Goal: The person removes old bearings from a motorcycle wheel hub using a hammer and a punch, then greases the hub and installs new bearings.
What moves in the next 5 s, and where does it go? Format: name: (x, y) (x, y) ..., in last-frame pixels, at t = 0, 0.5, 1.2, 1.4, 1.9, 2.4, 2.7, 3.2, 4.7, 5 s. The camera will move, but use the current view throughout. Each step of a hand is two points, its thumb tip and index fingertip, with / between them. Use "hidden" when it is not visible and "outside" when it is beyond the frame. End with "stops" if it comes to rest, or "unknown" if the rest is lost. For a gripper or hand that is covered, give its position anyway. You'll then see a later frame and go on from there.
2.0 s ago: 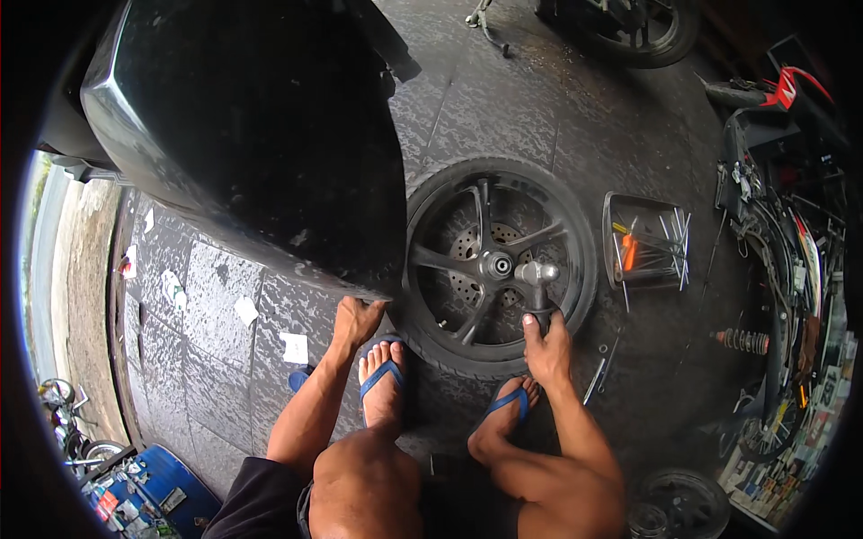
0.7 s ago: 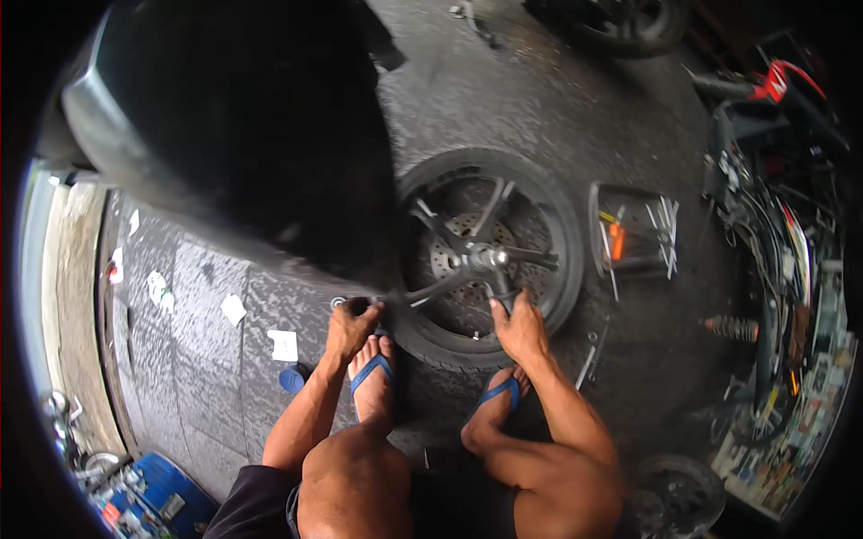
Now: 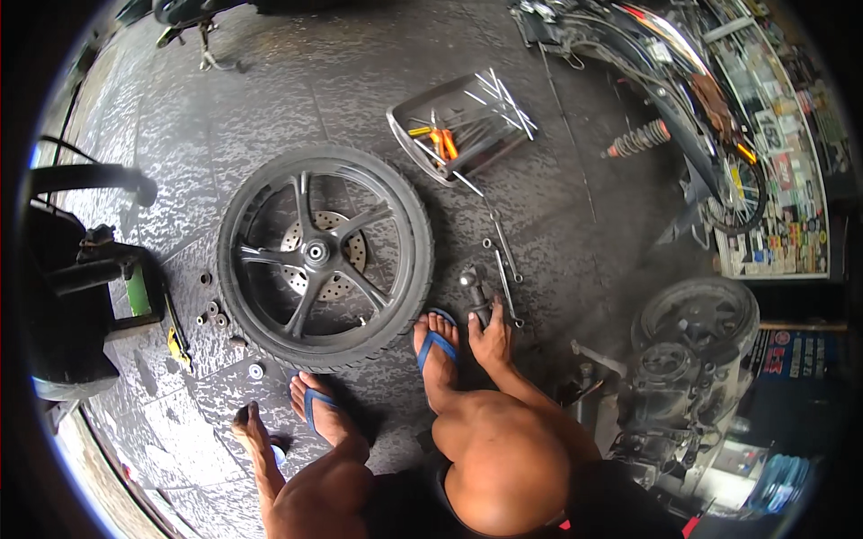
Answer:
ball-peen hammer: (476, 294) (469, 304) (469, 304) (469, 304) (469, 304) (469, 304) (469, 304) (469, 304) (473, 292) (468, 264)
T-handle socket wrench: hidden hidden hidden hidden hidden hidden (507, 117) (494, 126) (269, 285) (275, 283)
left hand: (251, 402)/(254, 405) (265, 416)/(261, 413) (308, 386)/(291, 381) (305, 383)/(295, 382) (308, 392)/(295, 391) (306, 379)/(291, 379) (307, 374)/(292, 374) (309, 364)/(294, 362) (306, 249)/(301, 250) (321, 251)/(314, 254)
right hand: (471, 316)/(497, 293) (509, 349)/(528, 336) (488, 322)/(501, 309) (498, 266)/(512, 251) (512, 138)/(525, 126) (511, 126)/(523, 111) (514, 129)/(521, 105) (514, 136)/(529, 125) (475, 311)/(494, 283) (463, 304)/(474, 288)

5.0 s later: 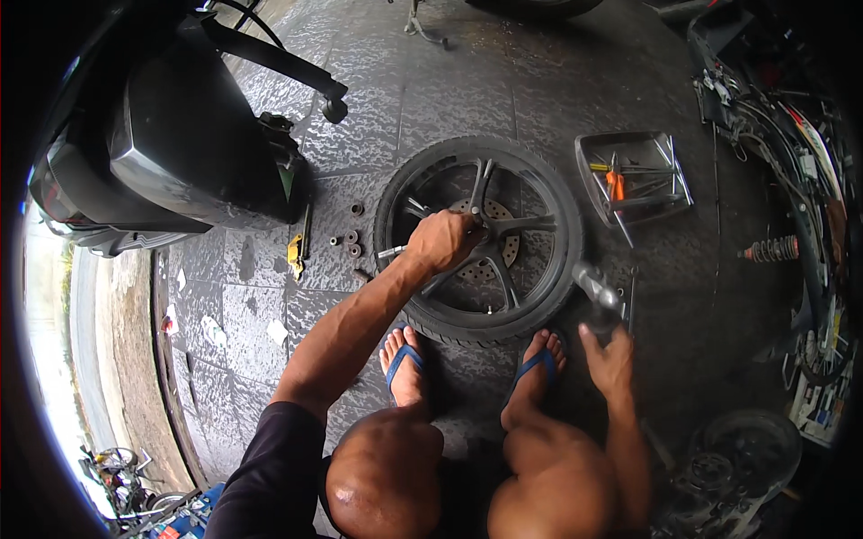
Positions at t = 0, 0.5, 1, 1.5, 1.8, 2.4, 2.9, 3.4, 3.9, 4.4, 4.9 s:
ball-peen hammer: (600, 299) (572, 248) (538, 208) (564, 153) (542, 161) (531, 122) (504, 174) (564, 124) (526, 125) (552, 117) (541, 128)
left hand: (481, 232)/(472, 233) (483, 235)/(473, 231) (475, 222)/(468, 222) (474, 222)/(464, 219) (469, 223)/(460, 218) (468, 234)/(456, 234) (466, 235)/(455, 234) (481, 226)/(470, 224) (463, 220)/(455, 222) (478, 228)/(470, 229) (463, 222)/(458, 225)
right hand: (581, 332)/(595, 323) (559, 298)/(579, 273) (535, 252)/(559, 256) (551, 238)/(566, 206) (523, 240)/(543, 214) (520, 216)/(547, 201) (504, 251)/(530, 237) (542, 209)/(569, 204) (516, 201)/(544, 204) (541, 203)/(566, 204) (532, 208)/(551, 218)

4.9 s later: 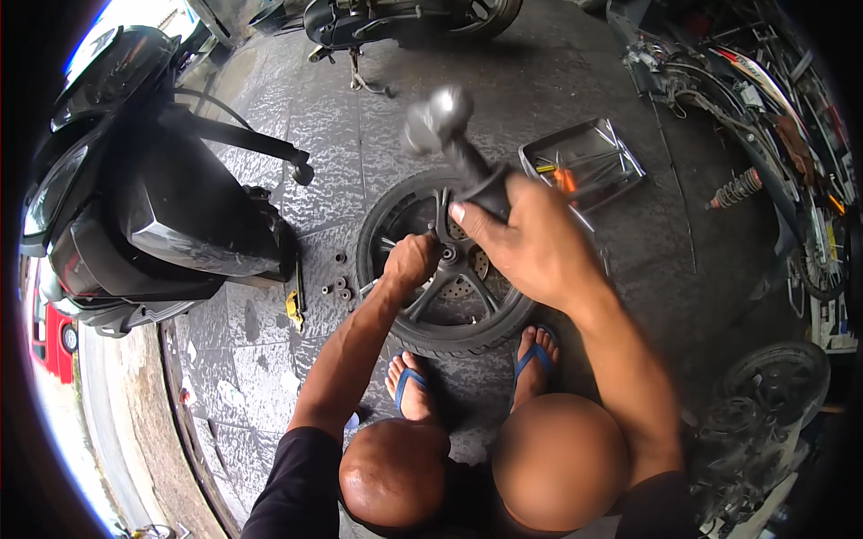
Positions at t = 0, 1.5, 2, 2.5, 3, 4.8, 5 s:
ball-peen hammer: (458, 151) (459, 196) (455, 190) (481, 185) (476, 210) hidden hidden
motorcycle wheel with brake disc: (450, 260) (450, 260) (450, 260) (450, 260) (450, 260) (460, 268) (453, 213)
left hand: (438, 247)/(435, 250) (438, 245)/(434, 251) (453, 249)/(448, 249) (446, 251)/(441, 256) (450, 241)/(444, 245) (352, 253)/(359, 255) (310, 254)/(341, 242)
right hand: (467, 214)/(488, 219) (465, 237)/(488, 235) (464, 231)/(488, 230) (485, 231)/(507, 228) (485, 244)/(506, 234) (579, 216)/(574, 232) (627, 196)/(598, 190)

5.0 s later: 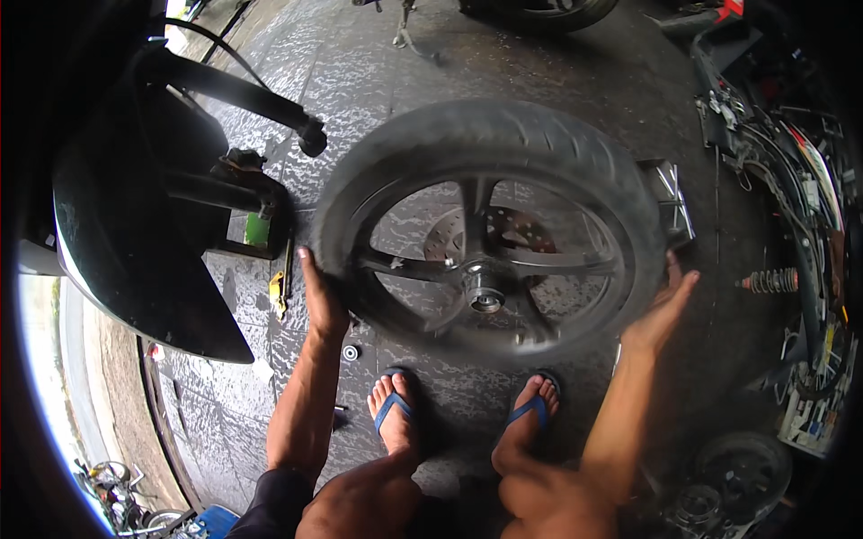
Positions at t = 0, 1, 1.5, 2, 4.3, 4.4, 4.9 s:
motorcycle wheel with brake disc: (488, 243) (463, 278) stops
left hand: (298, 252)/(338, 238) (383, 317)/(371, 305) (376, 313)/(361, 290) (390, 303)/(373, 288) (357, 321)/(364, 314) (360, 320)/(366, 314) (355, 320)/(358, 317)
right hand: (686, 274)/(652, 250) (580, 317)/(589, 315) unknown

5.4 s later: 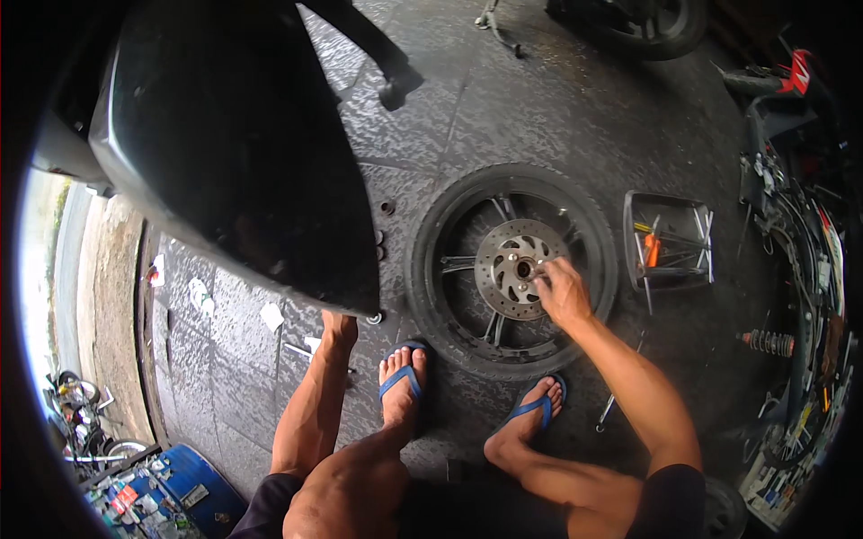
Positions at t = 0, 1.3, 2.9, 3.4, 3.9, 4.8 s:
steel wheel bearing: (375, 317) (528, 269) hidden hidden hidden hidden
left hand: (355, 281)/(358, 277) (521, 273)/(528, 261) (521, 309)/(527, 279) (530, 304)/(537, 275) (534, 301)/(540, 273) (513, 311)/(518, 294)
right hand: (540, 281)/(543, 269) (572, 452)/(578, 448) unknown

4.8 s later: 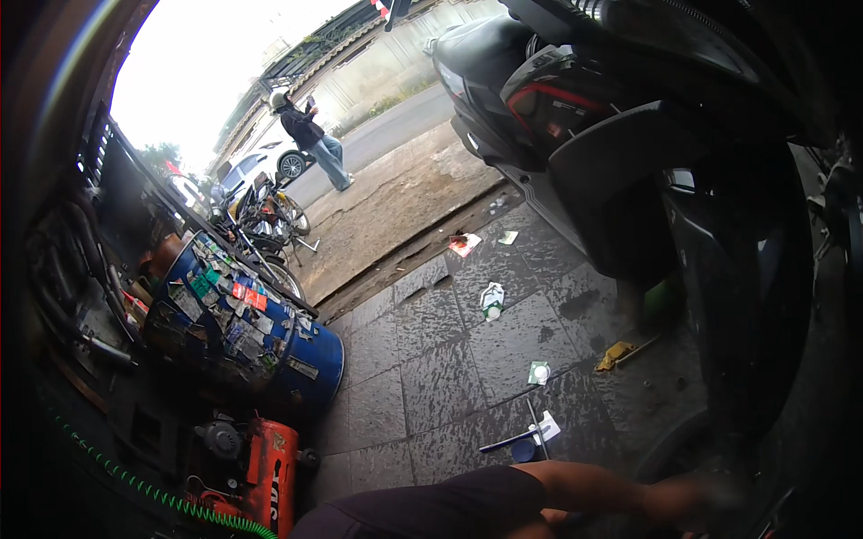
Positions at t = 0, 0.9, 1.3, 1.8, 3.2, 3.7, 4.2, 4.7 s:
ball-peen hammer: hidden (711, 517) (717, 512) (725, 507) (714, 514) outside outside outside
left hand: (676, 515)/(688, 507) (664, 520)/(696, 502) (663, 519)/(696, 501) (672, 457)/(671, 435) (675, 458)/(663, 423) outside/(651, 533) outside outside
right hand: (691, 524)/(700, 535) (690, 532)/outside (695, 528)/(700, 537) (702, 521)/(707, 530) (694, 526)/(700, 534) outside unknown

